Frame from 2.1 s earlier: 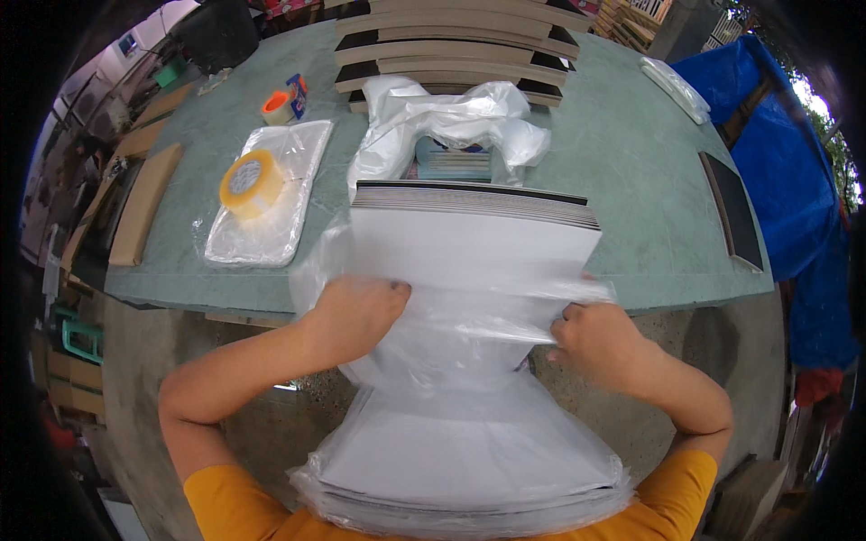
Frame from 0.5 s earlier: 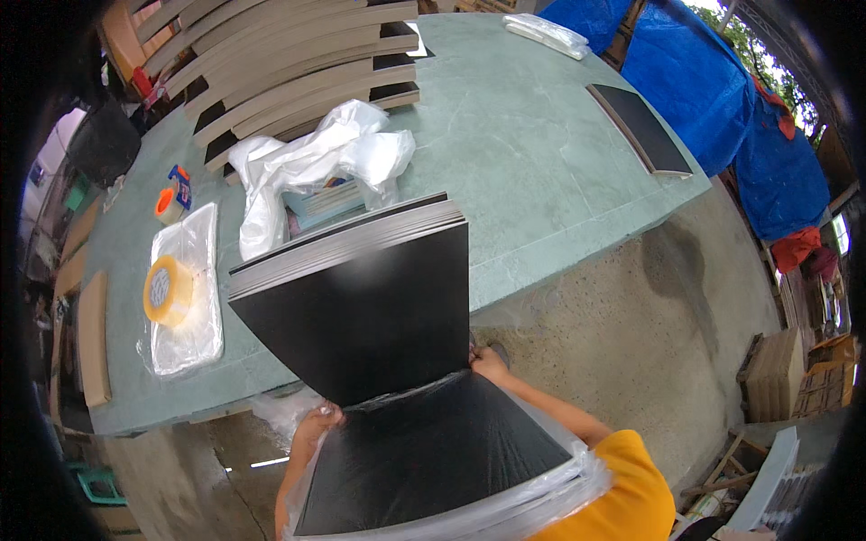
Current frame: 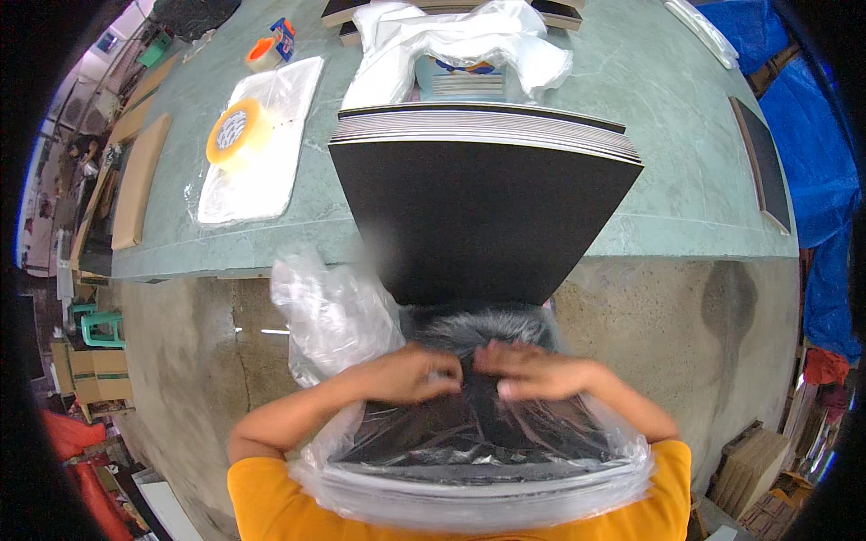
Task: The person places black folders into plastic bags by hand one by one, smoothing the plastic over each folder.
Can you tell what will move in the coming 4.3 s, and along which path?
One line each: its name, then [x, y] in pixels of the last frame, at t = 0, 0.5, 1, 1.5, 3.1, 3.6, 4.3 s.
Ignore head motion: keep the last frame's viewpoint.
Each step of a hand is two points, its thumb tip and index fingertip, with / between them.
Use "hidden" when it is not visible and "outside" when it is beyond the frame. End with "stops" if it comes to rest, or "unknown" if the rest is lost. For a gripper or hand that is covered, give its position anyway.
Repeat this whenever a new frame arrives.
black and white folder: [480, 216] [480, 216] [480, 216] [480, 216] [480, 216] [473, 228] [514, 280]
clear plastic bag: hidden [453, 322] [476, 249] [461, 238] [474, 317] [480, 192] [514, 280]
clear plastic bag: [332, 318] [381, 288] [378, 334] [357, 305] [326, 278] [296, 287] [354, 348]
left hand: [448, 389]/[449, 383] [404, 157]/[412, 164] [443, 233]/[426, 263] [390, 217]/[380, 213] [384, 339]/[373, 328] [344, 183]/[360, 119] [407, 312]/[407, 310]
right hand: [515, 397]/[488, 367] [501, 305]/[500, 308] [525, 326]/[509, 297] [525, 271]/[512, 276] [589, 333]/[591, 315] [663, 219]/[650, 143] [576, 296]/[580, 292]

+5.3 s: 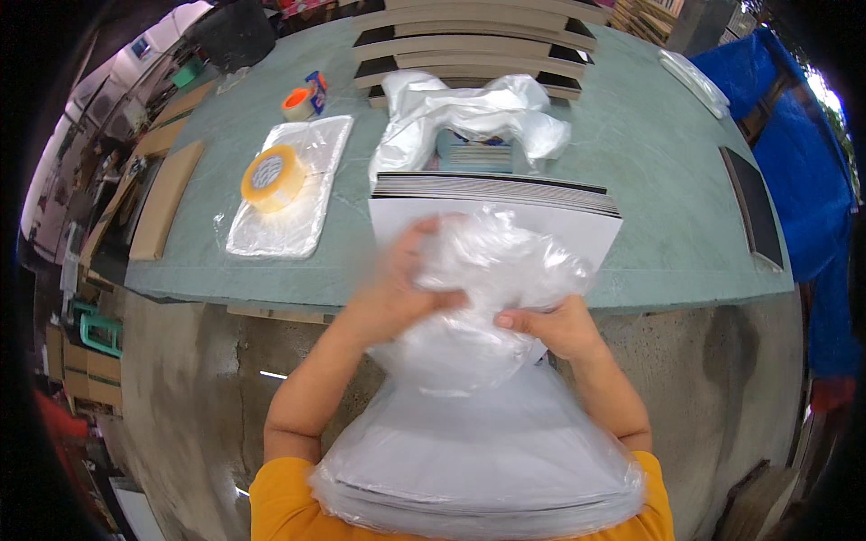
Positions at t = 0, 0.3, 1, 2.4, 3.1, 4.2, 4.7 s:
clear plastic bag: [494, 277] [456, 326] [480, 300] [466, 295] [491, 303] [519, 361] [461, 346]
clear plastic bag: [426, 352] [393, 362] [359, 279] [380, 335] [352, 292] [342, 303] [312, 261]
left hand: [463, 301]/[454, 225] [426, 307]/[424, 251] [375, 288]/[375, 272] [487, 314]/[490, 296] [488, 324]/[479, 319] [466, 374]/[472, 360] [376, 326]/[379, 318]
right hand: [500, 324]/[499, 281] [526, 354]/[506, 307] [578, 290]/[574, 302] [509, 314]/[505, 313] [528, 298]/[518, 313] [547, 421]/[545, 423] [563, 414]/[570, 401]

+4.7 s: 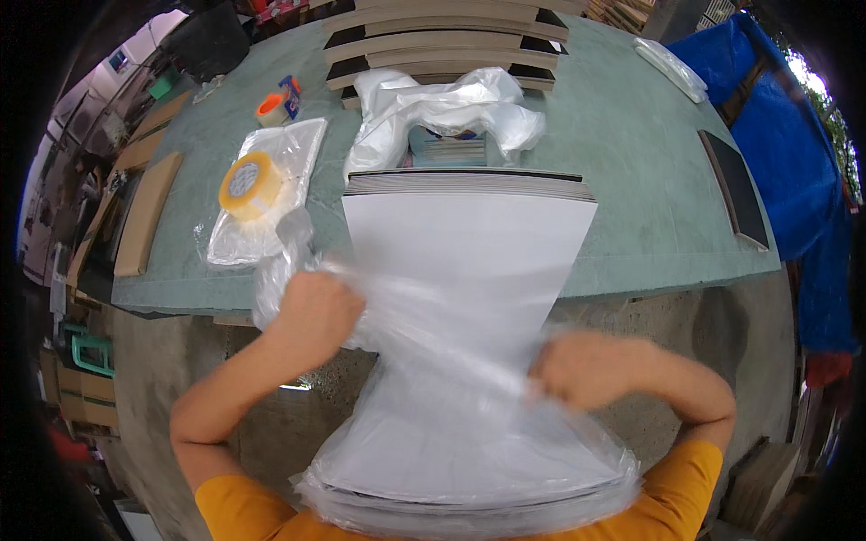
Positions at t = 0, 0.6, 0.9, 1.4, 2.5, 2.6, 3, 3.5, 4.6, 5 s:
black and white folder: [467, 264] [467, 264] [468, 273] [470, 362] [452, 444] stops
clear plastic bag: [440, 345] [530, 321] [468, 246] [470, 356] [464, 438] stops
clear plastic bag: hidden hidden hidden hidden hidden hidden [436, 357] [433, 333] [474, 348] [462, 335]
clear plastic bag: [284, 270] [327, 316] [364, 326] [325, 396] [363, 326] [367, 309] [339, 301] [347, 325] [329, 335] [318, 316]
left hand: [354, 331]/[356, 322] [406, 411]/[404, 397] [317, 262]/[341, 195] [345, 353]/[357, 348] [470, 324]/[461, 325] [453, 267]/[453, 284] [440, 250]/[434, 257] [440, 307]/[424, 289] [327, 266]/[322, 273] [436, 323]/[424, 327]
right hand: [551, 405]/[557, 391] [632, 246]/[628, 221] [618, 253]/[599, 199] [545, 344]/[536, 336] [459, 369]/[457, 358] [455, 359]/[451, 354] [464, 365]/[458, 350] [492, 379]/[475, 352] [533, 297]/[521, 296] [513, 289]/[499, 300]

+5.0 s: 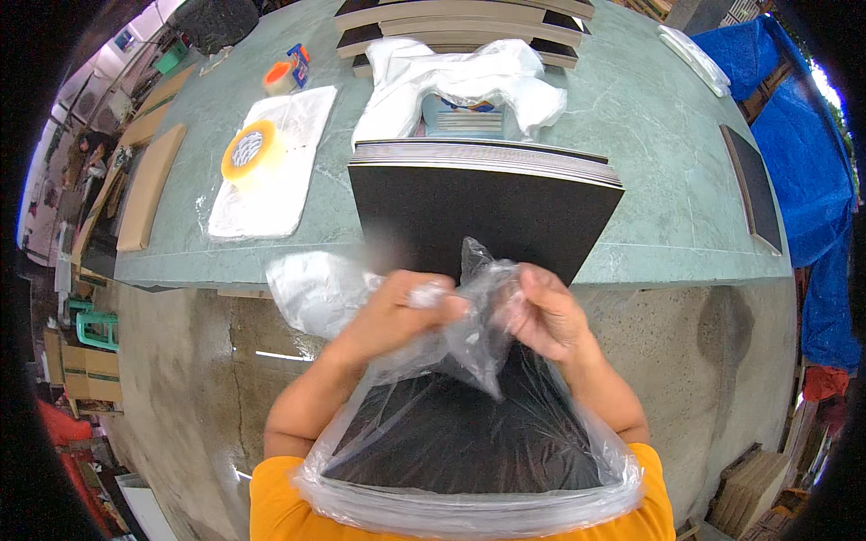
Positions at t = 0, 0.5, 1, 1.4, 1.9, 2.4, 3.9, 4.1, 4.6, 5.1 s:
black and white folder: [480, 223] [480, 223] [480, 223] [480, 223] [480, 223] [478, 286] [468, 435] stops
clear plastic bag: [474, 318] [526, 314] [538, 375] [490, 317] [445, 250] [485, 254] [468, 442] stops
clear plastic bag: hidden hidden hidden hidden hidden hidden [476, 297] [462, 318] [496, 300] [483, 297]
clear plastic bag: [322, 291] [343, 281] [369, 352] [352, 294] [333, 320] [327, 295] [390, 359] [391, 352] [401, 340] [356, 322]
left hand: [448, 304]/[434, 307] [494, 361]/[484, 339] [423, 357]/[440, 345] [387, 343]/[395, 335] [312, 245]/[305, 247] [323, 246]/[339, 203] [464, 280]/[446, 202] [459, 305]/[457, 232] [412, 298]/[419, 284] [481, 328]/[472, 318]
right hand: [532, 274]/[517, 285] [536, 308]/[534, 285] [570, 412]/[538, 420] [590, 356]/[592, 337] [613, 248]/[619, 216] [644, 276]/[640, 241] [499, 344]/[495, 320] [504, 333]/[503, 309] [568, 275]/[558, 284] [515, 289]/[506, 303]

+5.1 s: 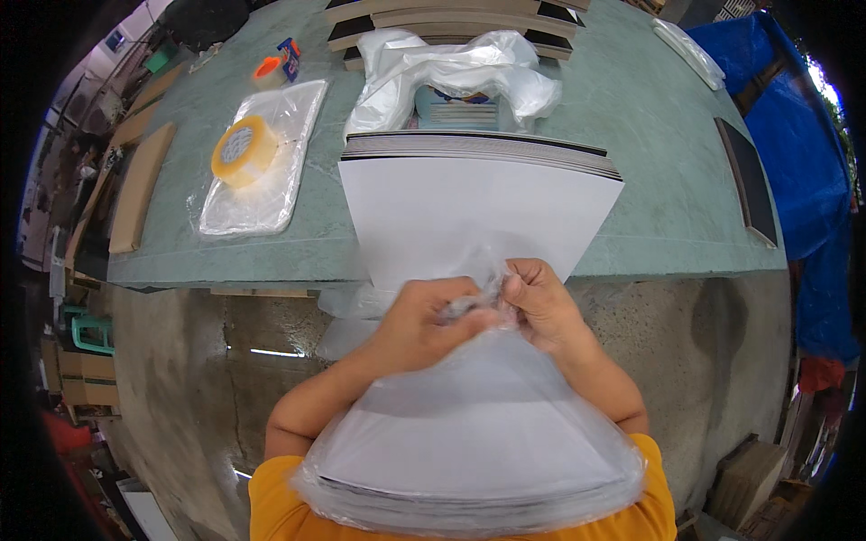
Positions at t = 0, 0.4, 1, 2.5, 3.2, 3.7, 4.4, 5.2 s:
black and white folder: [474, 223] [474, 223] [474, 223] [471, 335] [470, 404] [466, 421] stops
clear plastic bag: [480, 291] [465, 289] [491, 353] [473, 309] [469, 403] [467, 427] stops
clear plastic bag: [352, 318] [350, 312] [401, 367] [309, 274] [367, 349] [432, 319] [488, 314] [493, 219]
left hand: [480, 323]/[470, 312] [474, 348]/[469, 323] [448, 327]/[456, 331] [325, 302]/[355, 268] [413, 462]/[439, 455] [470, 235]/[482, 199] [497, 305]/[480, 303] [464, 246]/[473, 258]
right hand: [514, 283]/[504, 296] [527, 334]/[524, 307] [534, 400]/[490, 402] [634, 308]/[624, 286] [554, 458]/[496, 431] [472, 345]/[466, 333] [517, 266]/[512, 283] [527, 309]/[508, 312]

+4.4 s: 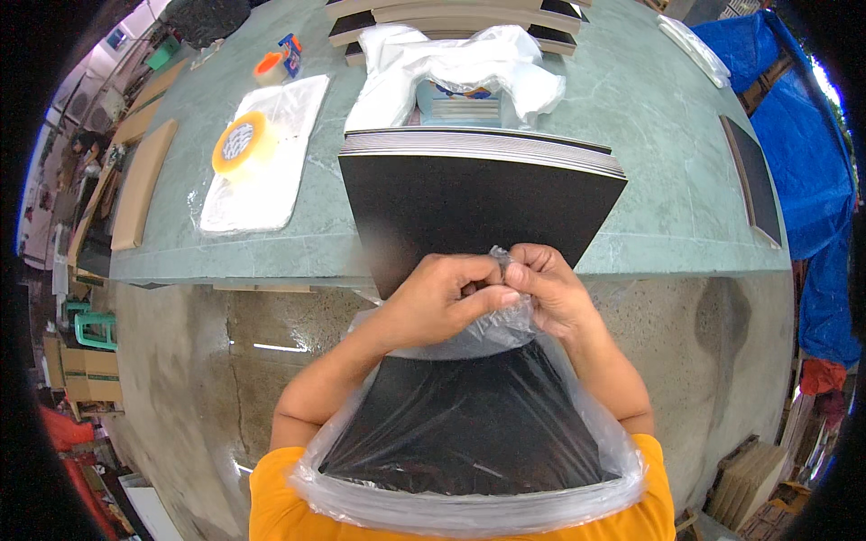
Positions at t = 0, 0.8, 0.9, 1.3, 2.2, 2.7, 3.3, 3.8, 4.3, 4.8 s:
black and white folder: [480, 216] [480, 216] [480, 216] [480, 216] [468, 308] [489, 340] [465, 365] [463, 422] [477, 383] [477, 383]
clear plastic bag: [487, 311] [493, 215] [484, 268] [505, 347] [469, 296] [490, 340] [467, 366] [463, 422] [477, 391] [477, 391]
bunch of clear plastic bags: hidden hidden hidden hidden hidden hidden hidden hidden [503, 46] [475, 41]
left hand: [497, 302]/[479, 300] [463, 242]/[473, 254] [449, 244]/[469, 254] [420, 400]/[429, 380] [320, 281]/[335, 250] [379, 330]/[387, 324] [270, 319]/[322, 321] [398, 344]/[404, 331] [517, 66]/[502, 56] outside/[462, 0]
right hand: [517, 263]/[512, 280] [526, 306]/[508, 309] [488, 375]/[474, 361] [567, 370]/[573, 353] [643, 305]/[630, 282] [530, 333]/[531, 324] [657, 295]/[601, 330] [508, 347]/[501, 338] [481, 426]/[443, 393] [485, 418]/[445, 386]

